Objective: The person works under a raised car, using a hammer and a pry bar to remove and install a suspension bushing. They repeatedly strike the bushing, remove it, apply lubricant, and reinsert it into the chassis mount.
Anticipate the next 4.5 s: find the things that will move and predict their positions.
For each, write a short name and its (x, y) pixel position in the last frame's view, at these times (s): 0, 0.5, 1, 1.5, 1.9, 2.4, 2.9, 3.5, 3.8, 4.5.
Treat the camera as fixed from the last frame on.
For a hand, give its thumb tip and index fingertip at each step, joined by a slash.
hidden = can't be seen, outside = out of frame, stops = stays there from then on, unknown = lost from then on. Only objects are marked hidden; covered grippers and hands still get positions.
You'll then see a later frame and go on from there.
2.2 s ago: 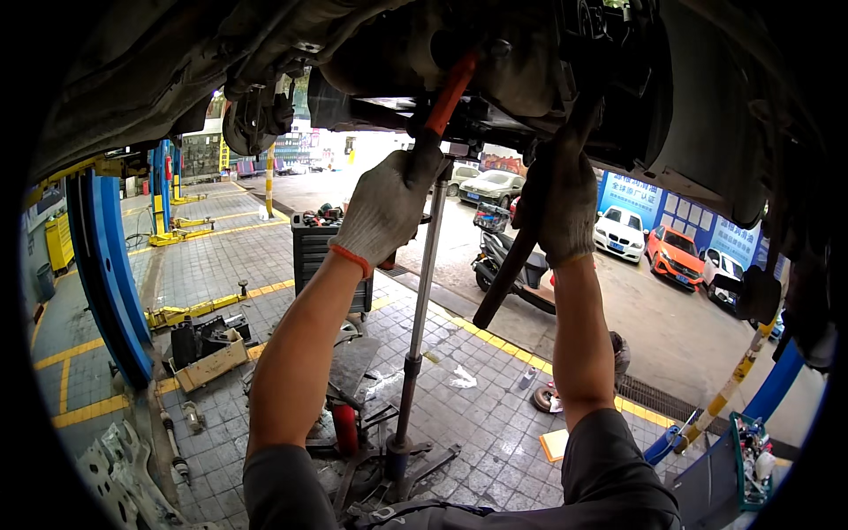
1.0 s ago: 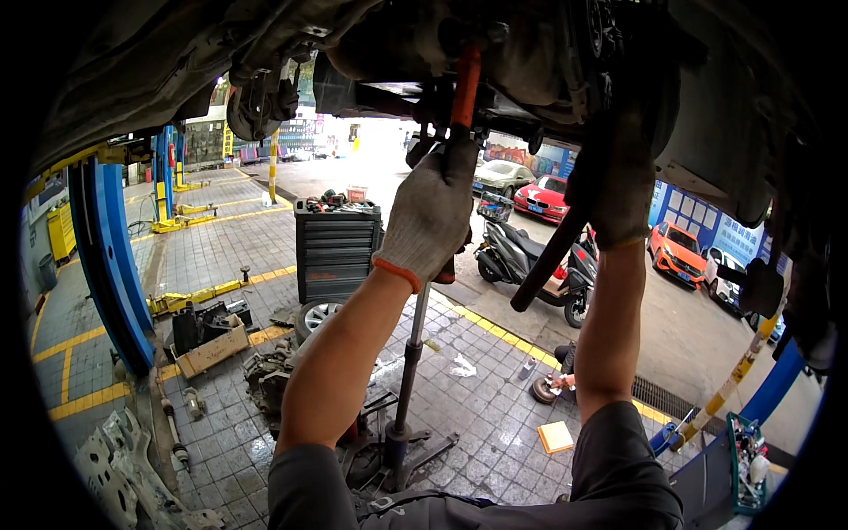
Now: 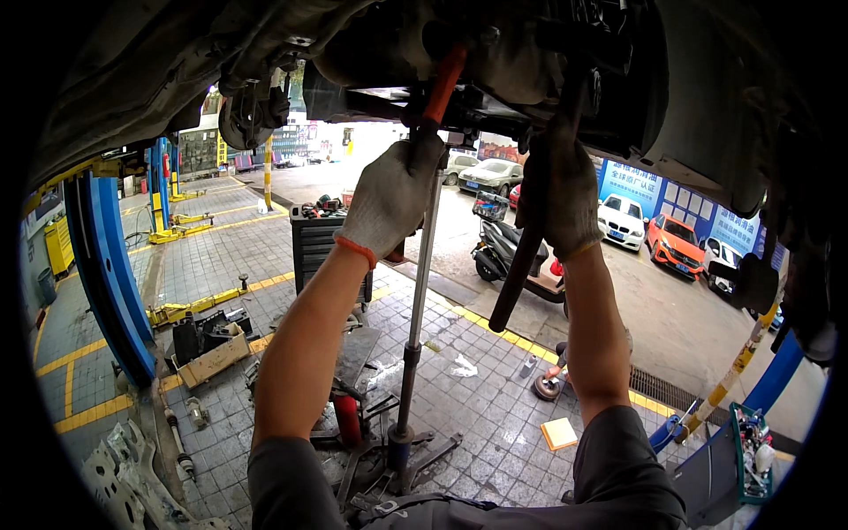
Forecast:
red-handled ball-peen hammer: (427, 132) (411, 130) (420, 127) (440, 146) (428, 140) (427, 126) (429, 143) (503, 266) (524, 355) (569, 377)
dark long-handled sledgehammer: (547, 192) (532, 202) (552, 194) (573, 193) (586, 197) (511, 195) (562, 200) (559, 247) (565, 348) (602, 377)
left hand: (442, 137)/(422, 178) (423, 138)/(403, 174) (426, 134)/(413, 175) (447, 155)/(438, 193) (437, 141)/(430, 189) (435, 125)/(419, 177) (438, 150)/(424, 191) (480, 315)/(477, 309) (485, 369)/(482, 346) (414, 2)/(437, 8)
right hand: (558, 127)/(535, 148) (549, 139)/(527, 160) (560, 123)/(553, 133) (565, 150)/(569, 134) (582, 115)/(571, 129) (524, 144)/(524, 131) (587, 127)/(561, 148) (531, 240)/(524, 209) (536, 321)/(532, 301) (579, 354)/(578, 342)

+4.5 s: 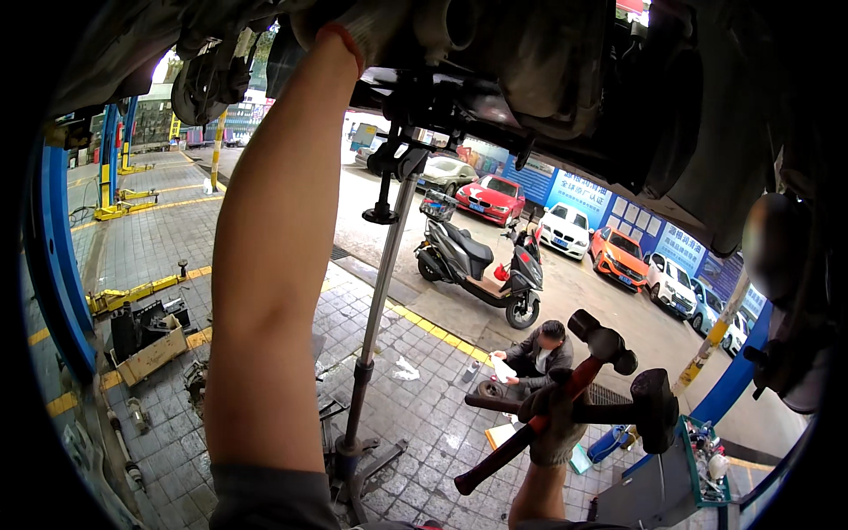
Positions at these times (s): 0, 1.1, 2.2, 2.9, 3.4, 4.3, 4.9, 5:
red-handled ball-peen hammer: (549, 413) (546, 409) (545, 430) (523, 410) (509, 304) (449, 141) (433, 136) (430, 133)
dark long-handled sledgehammer: (583, 413) (580, 418) (583, 428) (563, 404) (562, 302) (480, 169) (594, 210) (588, 207)
left hand: outside outside outside outside (416, 338)/(403, 299) (436, 213)/(435, 259) (440, 198)/(429, 248) (438, 200)/(428, 247)
right hand: (560, 391)/(557, 377) (560, 387)/(558, 361) (546, 408)/(538, 392) (533, 382)/(525, 368) (533, 268)/(508, 244) (480, 120)/(495, 76) (634, 123)/(603, 125) (628, 116)/(592, 119)

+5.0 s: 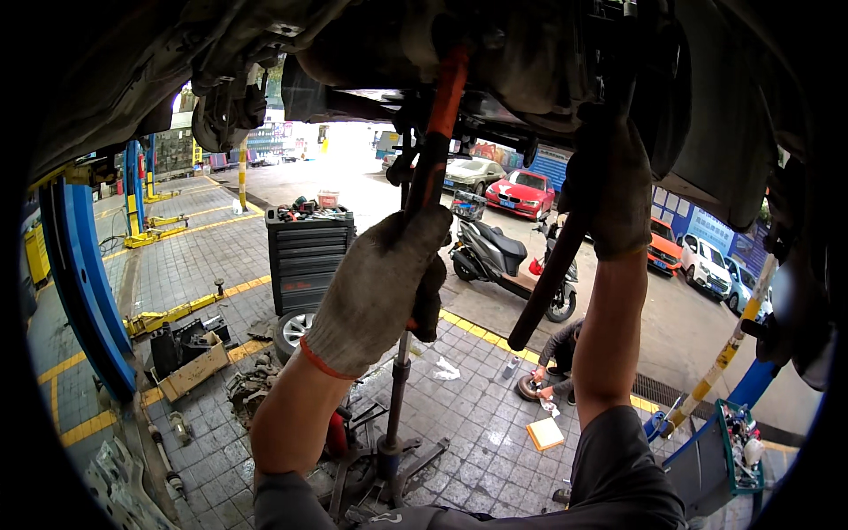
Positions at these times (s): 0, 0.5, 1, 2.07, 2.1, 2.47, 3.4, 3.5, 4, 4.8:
red-handled ball-peen hammer: (435, 152) (439, 159) (434, 162) (412, 146) (409, 144) (424, 144) (427, 149) (431, 150) (406, 147) (401, 152)
dark long-handled sledgehammer: (590, 199) (575, 201) (579, 204) (558, 198) (556, 196) (564, 198) (539, 208) (543, 212) (524, 203) (541, 214)
left hand: (445, 208)/(445, 248) (447, 215)/(450, 254) (440, 217)/(439, 260) (416, 190)/(416, 229) (418, 191)/(416, 229) (432, 193)/(429, 236) (427, 197)/(425, 232) (429, 197)/(428, 232) (400, 192)/(402, 221) (402, 197)/(401, 222)
right hand: (614, 109)/(585, 116) (599, 107)/(564, 111) (563, 112)/(556, 103) (552, 134)/(554, 117) (556, 134)/(559, 117) (575, 124)/(566, 115) (558, 117)/(539, 141) (563, 119)/(543, 142) (541, 116)/(523, 134) (563, 124)/(544, 130)

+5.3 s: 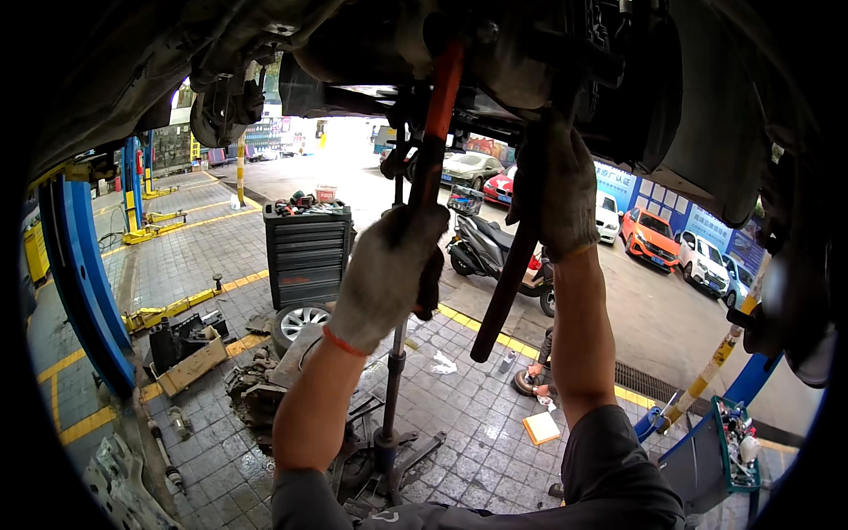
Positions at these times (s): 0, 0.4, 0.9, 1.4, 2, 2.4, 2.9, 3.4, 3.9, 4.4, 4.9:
red-handled ball-peen hammer: (431, 154) (442, 153) (442, 156) (558, 292) (541, 381) (523, 476) outside outside outside (523, 525) (514, 509)
dark long-handled sledgehammer: (538, 205) (580, 191) (577, 192) (567, 305) (552, 379) (541, 483) outside outside outside outside outside
left hand: (442, 208)/(439, 236) (445, 204)/(453, 237) (446, 210)/(449, 232) (491, 373)/(475, 351) (449, 472)/(439, 456) outside outside (357, 519)/(353, 525) (386, 529)/outside outside outside
right hand: (552, 117)/(530, 134) (570, 132)/(576, 106) (579, 123)/(579, 100) (541, 289)/(521, 259) (503, 382)/(499, 377) (509, 476)/(508, 472) outside outside outside outside (518, 522)/(520, 522)

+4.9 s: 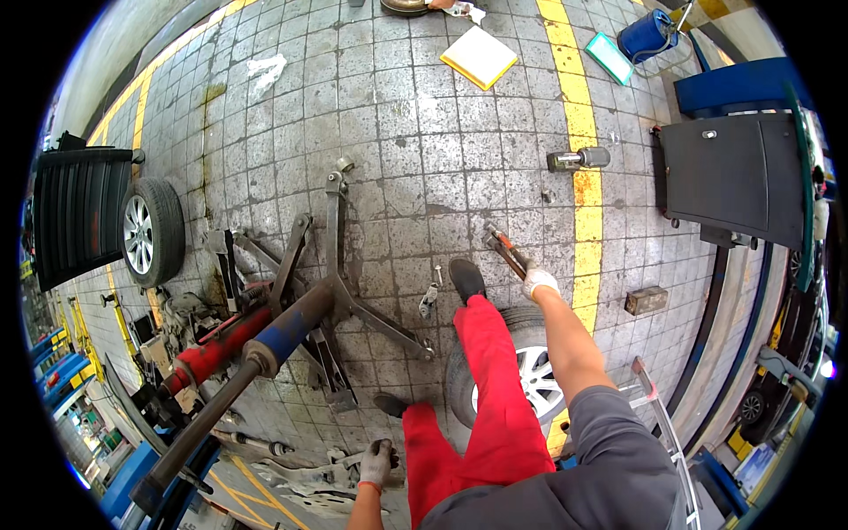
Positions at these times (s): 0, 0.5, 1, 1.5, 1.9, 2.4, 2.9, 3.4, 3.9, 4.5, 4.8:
dark long-handled sledgehammer: (521, 272) (534, 267) (527, 277) (536, 255) stops
left hand: (387, 440)/(391, 442) (386, 441)/(390, 442) (371, 461)/(376, 461) (376, 470)/(382, 470) (366, 489)/(374, 484) (394, 491)/(401, 486) (360, 472)/(366, 468) (255, 503)/(240, 482) (112, 490)/(117, 481) (132, 505)/(140, 495) (148, 523)/(155, 511)
right hand: (530, 277)/(532, 266) (562, 289)/(570, 278) (536, 305)/(544, 308) (536, 357)/(534, 347) (472, 333)/(481, 330) (423, 376)/(426, 364) (501, 362)/(505, 353) (522, 378)/(527, 371) (566, 366)/(567, 363) (585, 268)/(586, 261) (525, 179)/(532, 181)

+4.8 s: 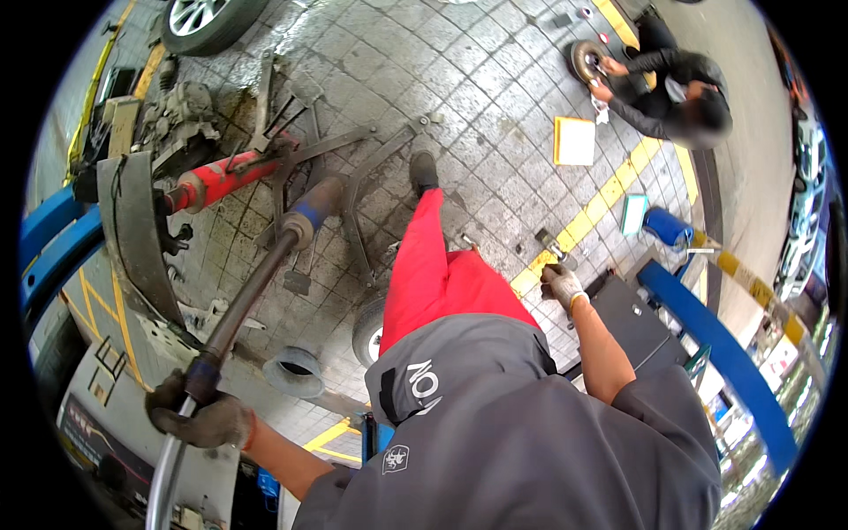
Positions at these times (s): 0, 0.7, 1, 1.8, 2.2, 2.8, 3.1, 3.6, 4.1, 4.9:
left hand: (158, 412)/(159, 387) (188, 428)/(196, 407) (198, 421)/(219, 403) outside unknown
right hand: (544, 267)/(543, 266) (576, 120)/(574, 126) (571, 43)/(568, 51) outside outside outside unknown

